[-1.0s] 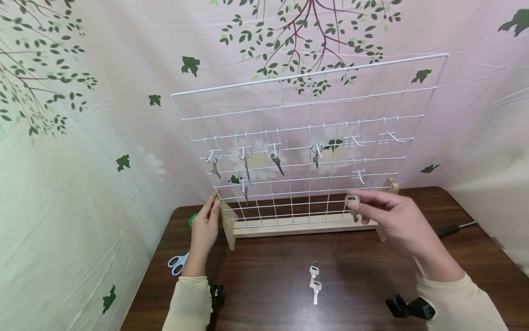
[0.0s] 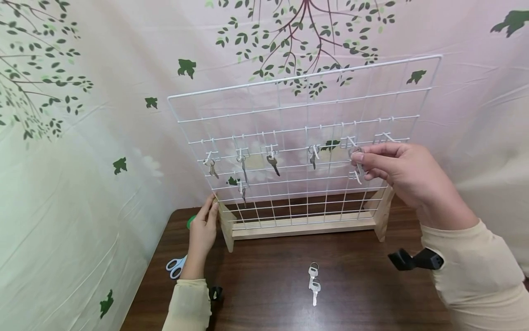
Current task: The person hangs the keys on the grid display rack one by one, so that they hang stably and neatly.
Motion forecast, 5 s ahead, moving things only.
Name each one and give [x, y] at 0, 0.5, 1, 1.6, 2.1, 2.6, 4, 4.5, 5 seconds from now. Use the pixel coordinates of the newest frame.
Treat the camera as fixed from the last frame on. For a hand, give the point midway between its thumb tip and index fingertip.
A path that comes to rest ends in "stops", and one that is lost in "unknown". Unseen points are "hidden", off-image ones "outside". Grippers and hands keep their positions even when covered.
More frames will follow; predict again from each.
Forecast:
silver key with ring: [358, 162] [360, 163] [360, 161] [362, 161] [352, 157] [350, 160] [349, 152] stops
right hand: [362, 157] [361, 159] [363, 158] [364, 153] [359, 153] [354, 152] [324, 266] [318, 277] [319, 276]

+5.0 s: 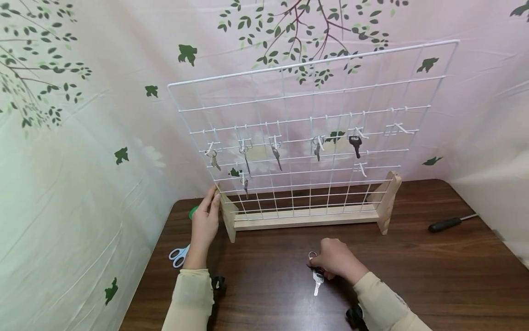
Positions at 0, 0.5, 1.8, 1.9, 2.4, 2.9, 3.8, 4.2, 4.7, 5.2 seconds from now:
silver key with ring: [313, 263] [314, 263] [310, 258] [309, 257] [322, 229] [346, 202] [360, 190] [360, 187] [362, 184] [361, 181]
right hand: [321, 269] [321, 270] [316, 259] [315, 255] [328, 224] [356, 198] [371, 185] [372, 182] [372, 181] [363, 208]

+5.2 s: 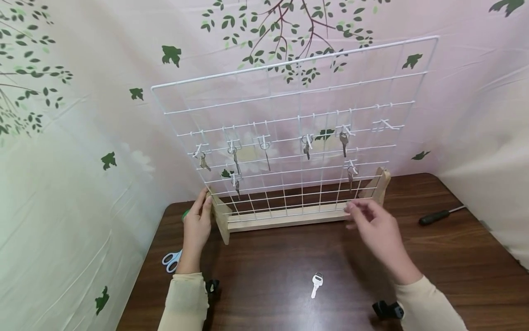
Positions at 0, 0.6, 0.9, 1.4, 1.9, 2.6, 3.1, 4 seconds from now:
silver key with ring: [316, 285] [316, 285] [315, 286] [316, 286] [318, 287] [320, 289] [321, 292] [332, 233]
right hand: [353, 204] [328, 278] [323, 291] [323, 291] [324, 290] [325, 293] [323, 292] [336, 228]

